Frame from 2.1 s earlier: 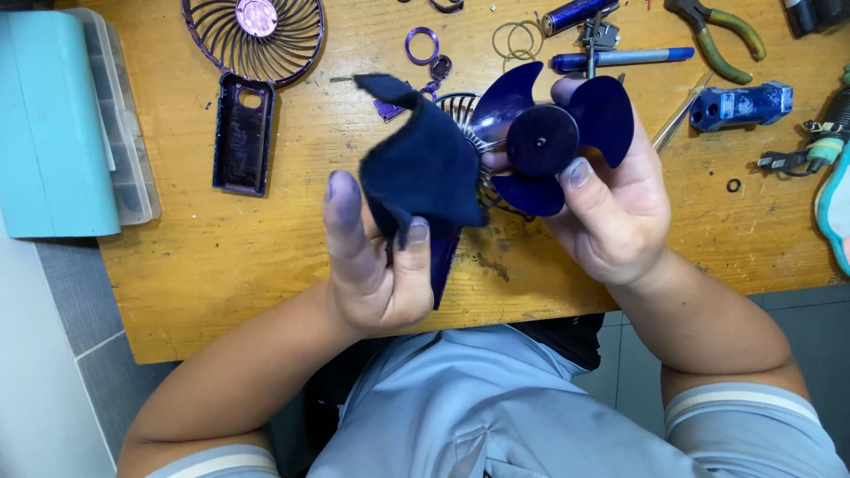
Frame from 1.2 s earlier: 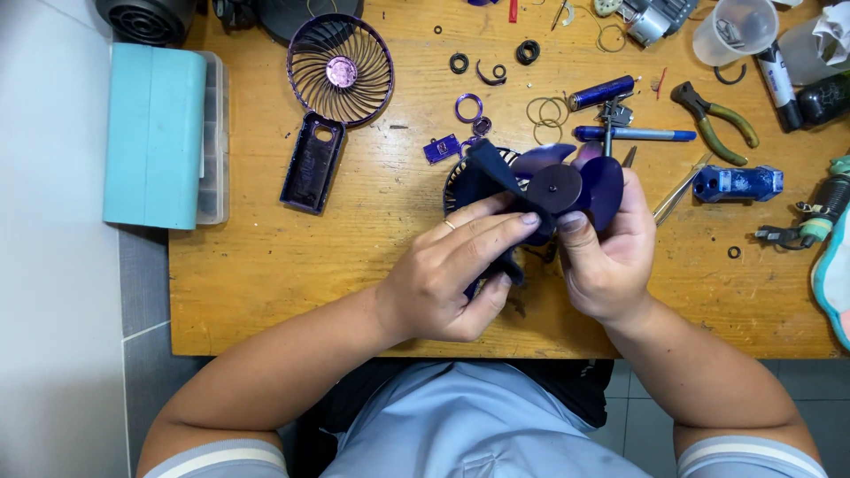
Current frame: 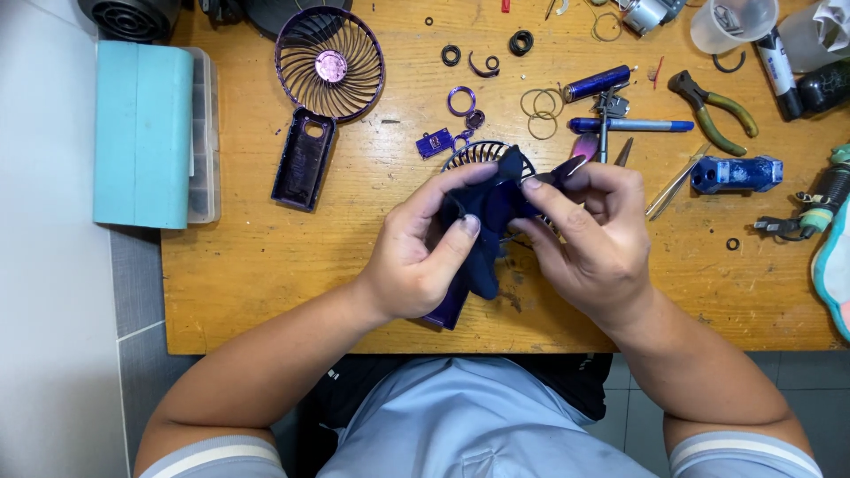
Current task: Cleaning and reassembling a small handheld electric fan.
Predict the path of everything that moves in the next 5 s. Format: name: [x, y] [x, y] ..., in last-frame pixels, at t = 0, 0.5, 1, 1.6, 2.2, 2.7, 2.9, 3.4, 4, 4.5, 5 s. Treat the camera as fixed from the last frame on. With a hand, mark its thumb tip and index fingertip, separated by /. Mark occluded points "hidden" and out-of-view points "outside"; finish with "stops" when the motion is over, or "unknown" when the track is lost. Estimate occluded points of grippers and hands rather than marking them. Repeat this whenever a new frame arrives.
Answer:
purple fan propeller: [529, 194] [530, 197] [527, 193] [498, 206] [493, 202] [470, 225] [480, 266] [531, 297] [529, 249] [481, 210] [491, 209]
dark blue cloth: [481, 223] [469, 224] [482, 238] [477, 217] [550, 207] [574, 203] [555, 200] [581, 164] [670, 165] [528, 163] [519, 193]
left hand: [467, 218]/[487, 166] [438, 193]/[475, 155] [463, 238]/[499, 166] [482, 226]/[484, 209] [478, 198]/[481, 144] [455, 183]/[478, 172] [456, 182]/[462, 149] [543, 333]/[555, 325] [523, 277]/[539, 222] [486, 227]/[485, 167] [488, 237]/[492, 168]
right hand: [527, 212]/[536, 180] [538, 209]/[554, 165] [534, 213]/[552, 165] [566, 235]/[590, 158] [628, 160]/[600, 178] [665, 147]/[629, 116] [632, 154]/[596, 154] [677, 149]/[654, 107] [794, 203]/[782, 136] [494, 261]/[522, 208] [502, 268]/[524, 185]

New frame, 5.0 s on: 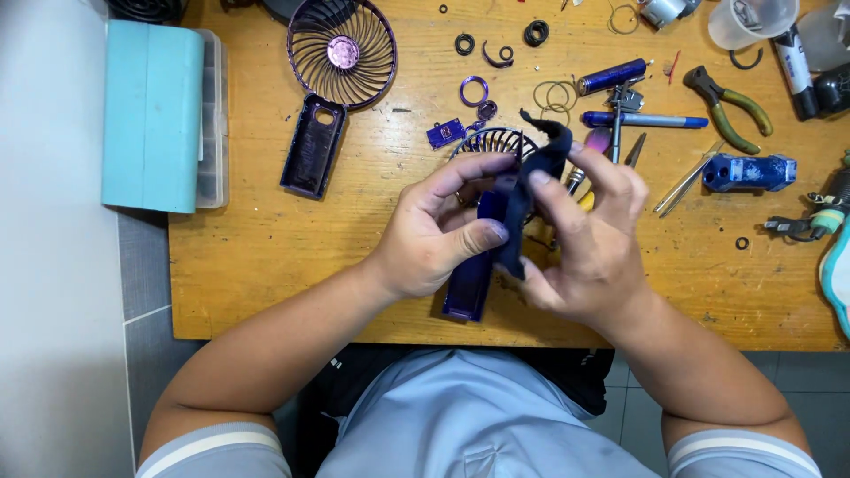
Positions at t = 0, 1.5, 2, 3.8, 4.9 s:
purple fan propeller: [502, 202] [505, 201] [400, 135] [389, 128] [420, 132]
dark blue cloth: [534, 186] [543, 216] [678, 136] [625, 109] [625, 109]
fan housing half with motor: [475, 259] [475, 259] [475, 259] [488, 198] [467, 169]
left hand: [500, 230]/[506, 160] [507, 242]/[504, 165] [353, 110]/[381, 100] [336, 102]/[366, 86] [358, 95]/[402, 87]
right hand: [512, 262]/[539, 178] [538, 238]/[529, 205] [651, 158]/[662, 138] [504, 161]/[507, 150] [460, 84]/[457, 85]

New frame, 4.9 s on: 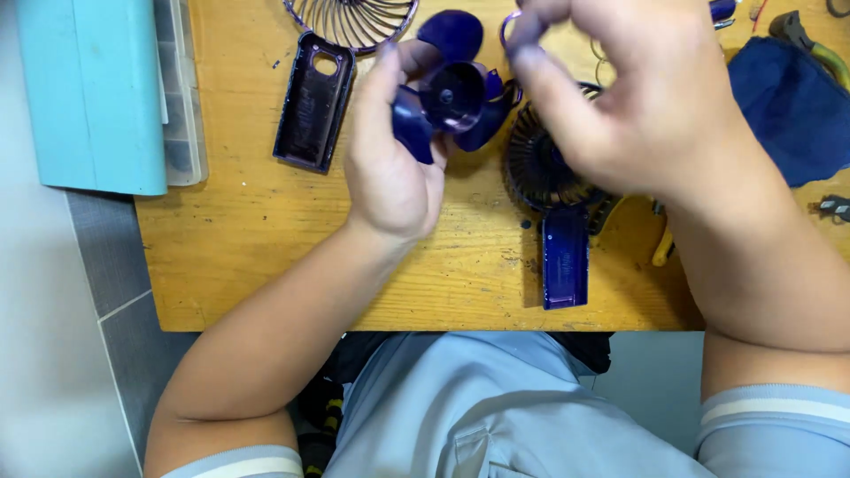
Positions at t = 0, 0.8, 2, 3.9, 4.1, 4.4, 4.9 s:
purple fan propeller: [452, 96] [512, 127] [506, 134] [420, 65] [485, 83] [558, 149] [581, 198]
left hand: [384, 54]/[441, 40] [503, 162]/[521, 81] [497, 147]/[512, 102] [376, 77]/[395, 0] [449, 107]/[469, 31] [546, 194]/[556, 112] [577, 248]/[596, 151]
right hand: [531, 45]/[526, 46] [534, 116]/[605, 74] [542, 130]/[616, 63] [473, 77]/[494, 62] [610, 25]/[607, 30] [576, 151]/[576, 151] [584, 200]/[590, 191]

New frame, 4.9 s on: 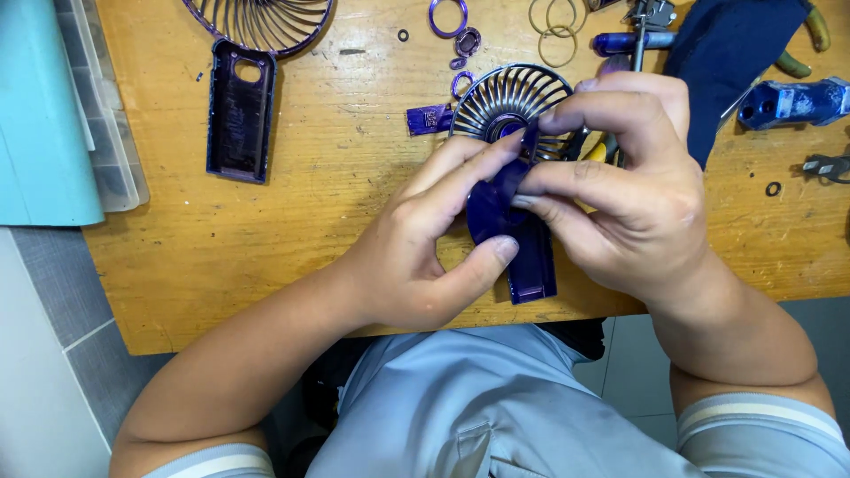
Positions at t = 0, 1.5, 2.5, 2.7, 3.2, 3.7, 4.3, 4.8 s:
purple fan propeller: [507, 189] [527, 196] [534, 200] [536, 201] [539, 205] [496, 195] stops
left hand: [507, 243]/[515, 138] [514, 258]/[519, 162] [516, 264]/[522, 177] [515, 265]/[521, 181] [516, 266]/[530, 187] [496, 215]/[503, 174] [486, 218]/[501, 183] [480, 214]/[498, 180]
right hand: [511, 191]/[519, 179] [544, 182]/[566, 191] [544, 191]/[570, 161] [542, 190]/[570, 168] [544, 199]/[573, 179] [515, 192]/[544, 184] [519, 197]/[544, 198] [514, 197]/[539, 199]

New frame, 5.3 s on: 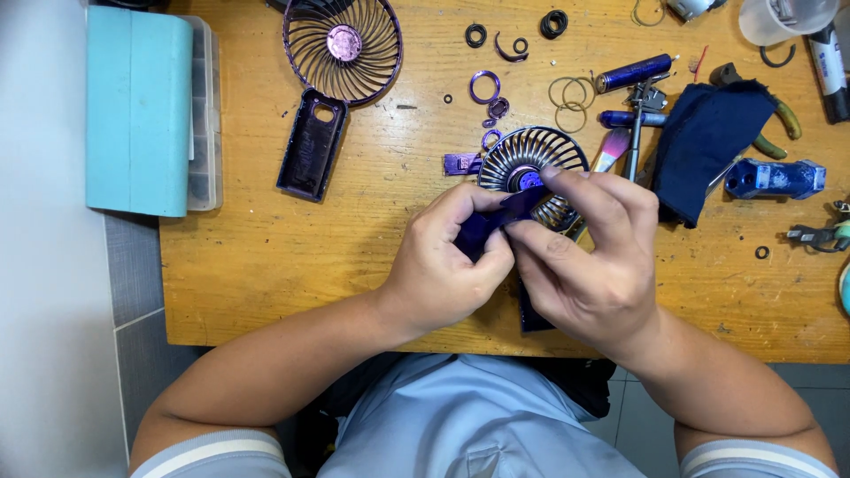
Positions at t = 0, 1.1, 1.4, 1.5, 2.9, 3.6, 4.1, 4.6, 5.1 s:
purple fan propeller: [505, 216] [535, 218] [540, 226] [548, 221] [531, 219] [532, 220] [517, 208] [516, 212] [515, 219]
left hand: [496, 234]/[507, 202] [522, 261]/[536, 192] [529, 274]/[534, 201] [535, 281]/[533, 210] [503, 253]/[515, 187] [514, 260]/[524, 186] [511, 247]/[517, 172] [504, 233]/[522, 181] [505, 234]/[526, 207]
right hand: [516, 237]/[512, 223] [549, 217]/[556, 215] [553, 222]/[553, 213] [557, 224]/[554, 218] [532, 268]/[537, 226] [537, 279]/[541, 227] [519, 265]/[527, 210] [512, 274]/[525, 215] [503, 286]/[524, 222]

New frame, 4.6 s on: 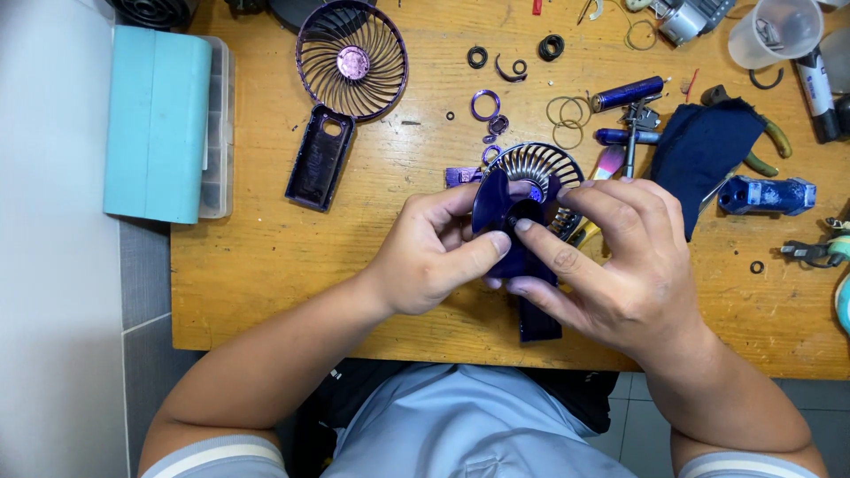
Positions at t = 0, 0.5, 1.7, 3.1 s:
left hand: [506, 242]/[524, 193] [507, 244]/[527, 219] [509, 241]/[522, 210] [521, 262]/[537, 199]
right hand: [514, 283]/[526, 225] [505, 294]/[525, 232] [527, 255]/[532, 223] [542, 232]/[542, 222]

